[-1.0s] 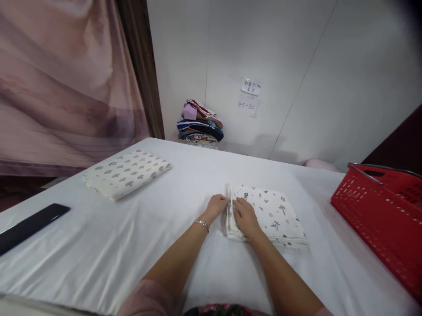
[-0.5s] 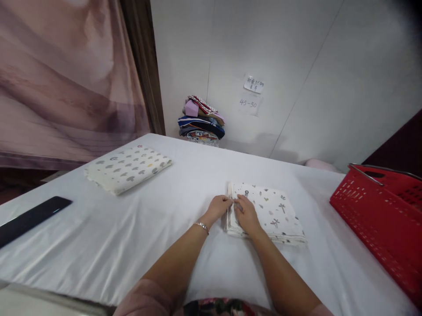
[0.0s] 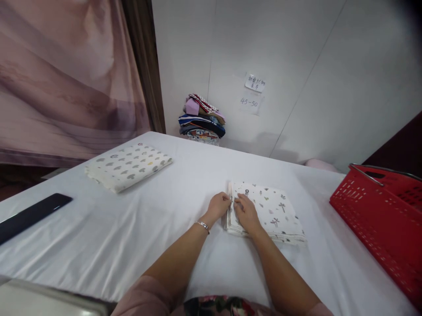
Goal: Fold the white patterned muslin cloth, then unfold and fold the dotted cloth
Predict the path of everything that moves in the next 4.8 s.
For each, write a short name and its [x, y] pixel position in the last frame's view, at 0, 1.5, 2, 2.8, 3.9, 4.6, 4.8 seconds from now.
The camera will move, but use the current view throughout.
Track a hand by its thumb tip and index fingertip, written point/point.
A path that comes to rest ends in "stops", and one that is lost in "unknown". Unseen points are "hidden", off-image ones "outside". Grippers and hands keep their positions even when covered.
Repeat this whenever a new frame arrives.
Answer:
left hand: [228, 202]/[229, 202] [234, 204]/[234, 207] [228, 203]/[229, 205] [229, 209]/[229, 212] [231, 217]/[228, 216] [231, 206]/[229, 207] [232, 205]/[229, 206]

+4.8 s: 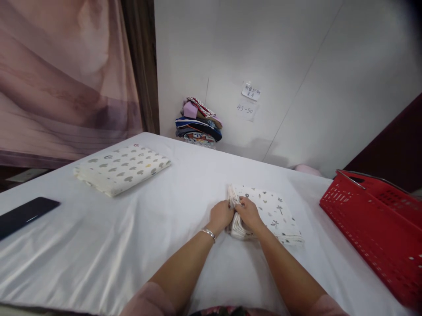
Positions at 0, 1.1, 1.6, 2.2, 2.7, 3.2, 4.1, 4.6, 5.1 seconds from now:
left hand: [233, 208]/[230, 209] [230, 204]/[228, 210] [234, 199]/[228, 210] [235, 204]/[228, 210] [236, 204]/[227, 210] [250, 220]/[246, 213] [247, 229]/[245, 223] [242, 230]/[241, 223] [237, 227]/[236, 226]
right hand: [238, 205]/[237, 207] [236, 200]/[235, 197] [235, 200]/[230, 198] [296, 224]/[295, 228] [300, 227]/[297, 230] [305, 238]/[299, 233] [304, 239]/[299, 233] [302, 239]/[298, 236] [302, 241]/[297, 240]

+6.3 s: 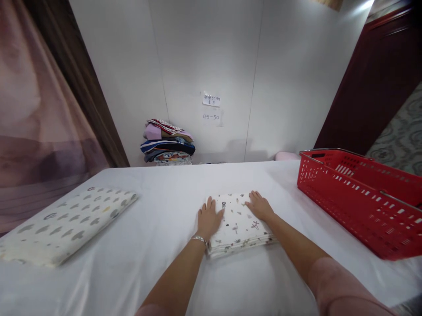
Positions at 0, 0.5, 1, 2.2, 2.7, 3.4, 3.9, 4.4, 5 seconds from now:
white patterned muslin cloth: [239, 222] [241, 221] [238, 217] [239, 213] stops
left hand: [222, 210]/[215, 201] [215, 210]/[205, 202] unknown
right hand: [247, 203]/[249, 195] [262, 207]/[265, 197] [264, 212]/[266, 200] [246, 228]/[243, 230] [248, 234]/[242, 234] [246, 224]/[241, 227] [227, 202]/[226, 192] [227, 201]/[229, 192] [240, 196]/[242, 189]

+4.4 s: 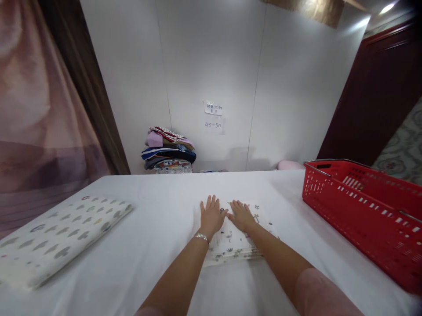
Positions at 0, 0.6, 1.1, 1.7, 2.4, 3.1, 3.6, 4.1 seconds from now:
white patterned muslin cloth: [237, 232] [237, 232] [237, 232] [239, 232] [245, 239] stops
left hand: [224, 212]/[217, 203] [220, 214]/[212, 205] [220, 214]/[212, 205] [212, 227]/[204, 217] [216, 252]/[210, 237] [225, 269]/[226, 262] [222, 267]/[226, 270] [223, 271]/[226, 267]
right hand: [228, 214]/[230, 204] [242, 209]/[244, 201] [250, 219]/[252, 209] [270, 232]/[271, 221] [283, 236]/[282, 223] [253, 255]/[248, 255] [256, 258]/[251, 260] [256, 261]/[248, 260]

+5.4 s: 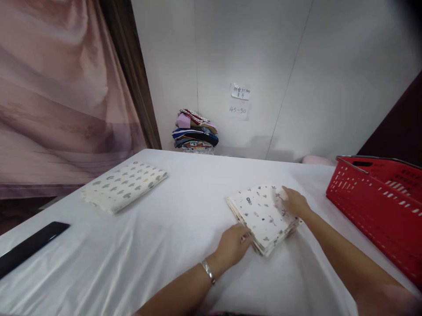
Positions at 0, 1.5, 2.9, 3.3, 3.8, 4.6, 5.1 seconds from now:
white patterned muslin cloth: [264, 215] [266, 209] [260, 211] [261, 209] stops
left hand: [251, 239]/[253, 237] [246, 199]/[244, 189] [248, 201]/[246, 192] [252, 201]/[250, 190] [280, 240]/[282, 225] [280, 240]/[283, 228] [275, 243]/[276, 231]
right hand: [283, 200]/[282, 188] [238, 246]/[236, 225] [303, 215]/[296, 213] [304, 217]/[295, 213] [306, 208]/[298, 205] [285, 208]/[283, 198] [277, 213]/[275, 204]

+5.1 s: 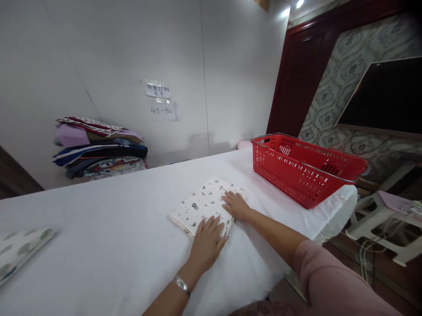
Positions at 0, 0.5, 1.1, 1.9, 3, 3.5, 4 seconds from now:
white patterned muslin cloth: [208, 209] [211, 212] [216, 213] [220, 214] [224, 214] [222, 213] [220, 212]
left hand: [225, 238]/[225, 225] [229, 252]/[226, 230] [174, 221]/[179, 211] [189, 243]/[192, 233] [203, 218]/[202, 207] stops
right hand: [223, 206]/[221, 199] [232, 199]/[231, 192] [237, 195]/[238, 188] [212, 227]/[208, 216] [197, 192]/[200, 183] [202, 195]/[204, 188] [236, 213]/[239, 201]

